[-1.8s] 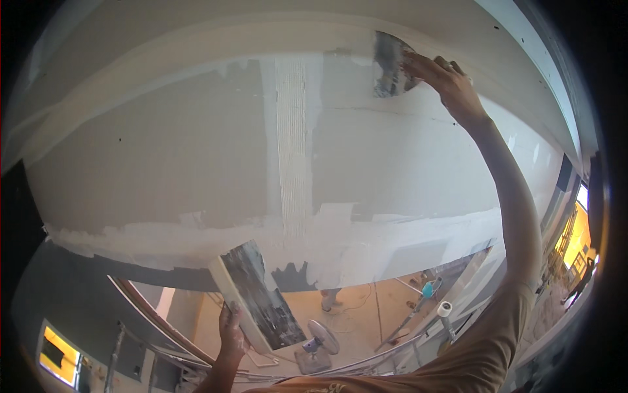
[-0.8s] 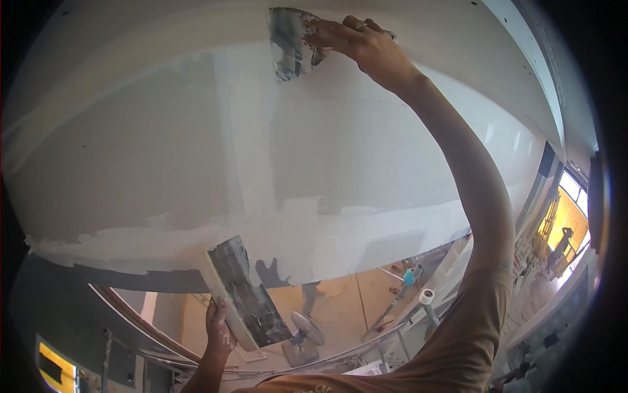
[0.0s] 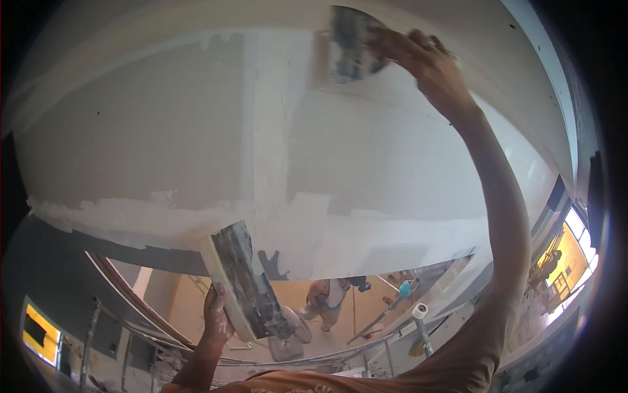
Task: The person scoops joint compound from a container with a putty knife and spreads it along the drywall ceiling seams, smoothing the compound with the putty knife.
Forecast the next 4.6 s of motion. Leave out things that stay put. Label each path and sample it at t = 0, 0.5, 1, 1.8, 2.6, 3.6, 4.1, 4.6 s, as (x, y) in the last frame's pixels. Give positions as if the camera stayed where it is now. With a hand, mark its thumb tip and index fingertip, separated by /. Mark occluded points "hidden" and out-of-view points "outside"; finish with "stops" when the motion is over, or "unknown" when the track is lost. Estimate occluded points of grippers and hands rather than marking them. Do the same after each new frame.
putty knife with white handle: (363, 45) (350, 40) (241, 28) (317, 38) (196, 286) outside outside outside
wide rectangular skimming blade: (242, 282) (239, 288) (194, 298) (202, 287) (175, 299) (229, 351) (269, 370) (280, 377)
left hand: (225, 287)/(228, 274) (223, 295)/(223, 280) (177, 304)/(176, 291) (185, 291)/(188, 279) (159, 303)/(163, 294) (218, 342)/(223, 343) (268, 363)/(267, 364) (279, 369)/(276, 371)
right hand: (414, 57)/(376, 41) (396, 50)/(358, 35) (284, 26)/(253, 18) (361, 46)/(327, 32) (231, 281)/(198, 282) outside outside outside

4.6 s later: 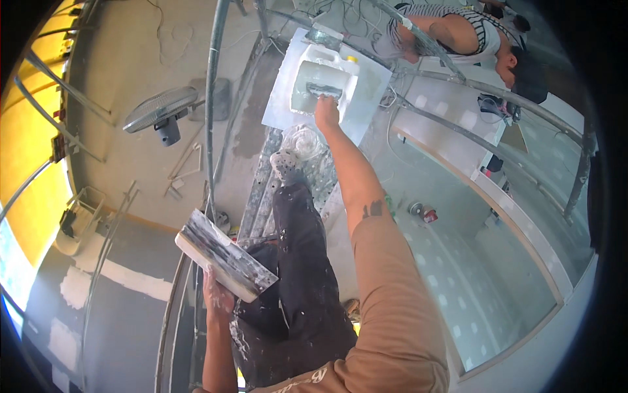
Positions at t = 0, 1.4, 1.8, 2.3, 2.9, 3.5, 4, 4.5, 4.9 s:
putty knife with white handle: (325, 92) outside hidden outside outside outside outside outside outside
wide rectangular skimming blade: (225, 255) outside outside outside outside outside outside outside outside

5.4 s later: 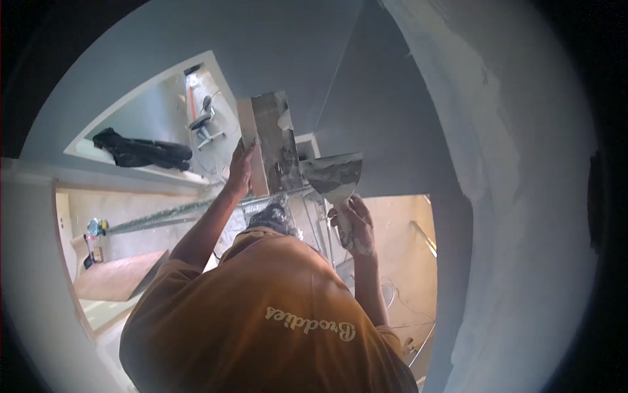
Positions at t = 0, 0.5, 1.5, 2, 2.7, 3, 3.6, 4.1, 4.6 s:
putty knife with white handle: (335, 179) (342, 128) (360, 162) (330, 126) (389, 51) hidden hidden hidden hidden
wide rectangular skimming blade: (269, 143) (278, 110) (294, 128) (280, 120) (277, 131) (275, 138) (277, 139) (283, 136) (276, 141)
left hand: (254, 140)/(251, 133) (264, 107)/(263, 98) (279, 121)/(280, 111) (262, 123)/(261, 108) (250, 121)/(265, 107) (254, 129)/(271, 122) (255, 132)/(266, 125) (265, 136)/(272, 122) (255, 135)/(267, 126)
right hand: (345, 202)/(340, 193) (355, 151)/(351, 142) (369, 186)/(362, 176) (348, 151)/(342, 143) (401, 87)/(390, 74) unknown

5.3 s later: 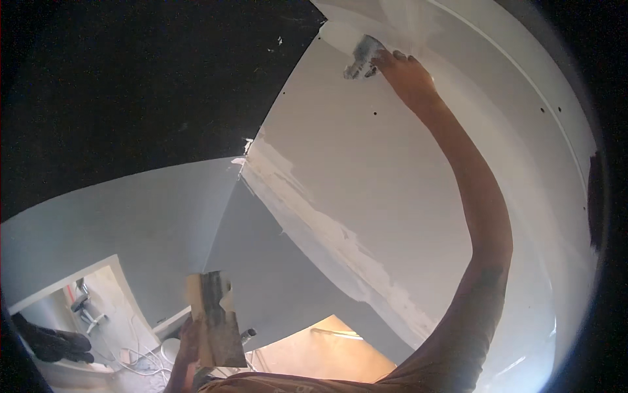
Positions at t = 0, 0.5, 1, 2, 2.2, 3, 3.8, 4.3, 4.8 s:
putty knife with white handle: (367, 58) (329, 44) (327, 41) (386, 70) (410, 82) (289, 305) (300, 303) (283, 306) (308, 295)
wide rectangular skimming blade: (215, 319) (204, 322) (201, 324) (229, 310) (236, 301) (258, 291) (260, 302) (239, 307) (238, 258)
left hand: (202, 322)/(199, 310) (186, 321)/(191, 311) (182, 322)/(189, 314) (212, 303)/(217, 296) (219, 297)/(227, 289) (238, 284)/(251, 281) (251, 314)/(242, 296) (221, 302)/(227, 294) (224, 266)/(214, 246)
right hand: (394, 70)/(386, 60) (348, 53)/(344, 47) (342, 51)/(338, 43) (414, 88)/(399, 69) (443, 103)/(423, 83) (313, 323)/(306, 316) (315, 324)/(305, 316) (307, 326)/(297, 315) (325, 323)/(318, 314)

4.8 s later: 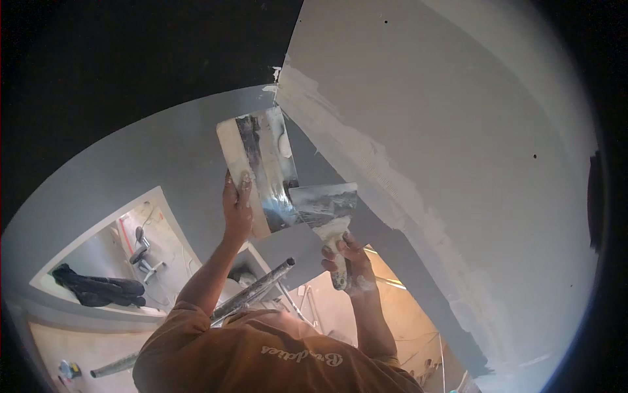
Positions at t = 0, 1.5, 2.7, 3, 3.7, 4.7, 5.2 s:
putty knife with white handle: (327, 208) outside outside outside (471, 21) (545, 102) (578, 172)
wide rectangular skimming blade: (260, 172) (254, 236) (248, 253) (245, 256) (288, 247) (344, 242) (355, 240)
left hand: (245, 180)/(237, 163) (242, 236)/(241, 226) (237, 255)/(236, 246) (234, 256)/(231, 248) (276, 245)/(274, 232) (330, 236)/(330, 225) (340, 231)/(343, 225)
right hand: (343, 241)/(337, 230) outside outside outside (511, 49)/(486, 22) (568, 139)/(555, 107) (589, 208)/(585, 178)

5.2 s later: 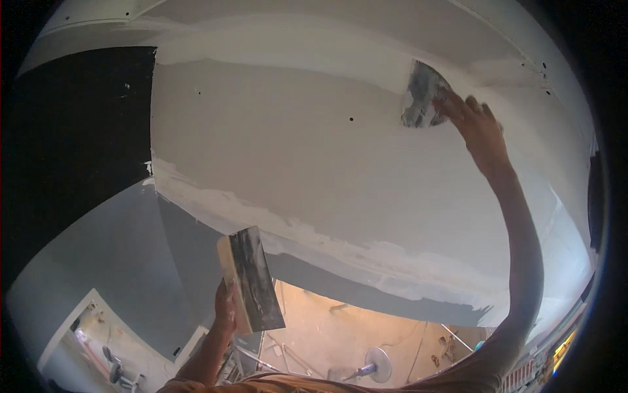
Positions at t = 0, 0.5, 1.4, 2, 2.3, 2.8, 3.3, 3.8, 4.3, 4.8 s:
putty knife with white handle: (428, 97) (352, 254) (415, 142) (460, 111) (494, 135) (400, 83) (490, 133) (486, 135) (491, 138) (495, 144)
wide rectangular skimming blade: (251, 280) (263, 268) (304, 272) (306, 294) (302, 296) (303, 297) (303, 299) (305, 295) (293, 291) (268, 279)
left hand: (232, 278)/(237, 272) (244, 270)/(261, 267) (290, 281)/(285, 263) (295, 298)/(291, 285) (291, 298)/(287, 286) (293, 300)/(288, 289) (292, 300)/(289, 286) (292, 299)/(290, 284) (279, 292)/(275, 276) (255, 279)/(257, 267)
right hand: (464, 117)/(439, 96) (395, 264)/(365, 255) (450, 169)/(431, 146) (493, 130)/(470, 108) (520, 154)/(502, 132) (433, 96)/(408, 79) (521, 151)/(499, 132) (520, 155)/(496, 135) (515, 154)/(498, 137) (523, 166)/(501, 141)

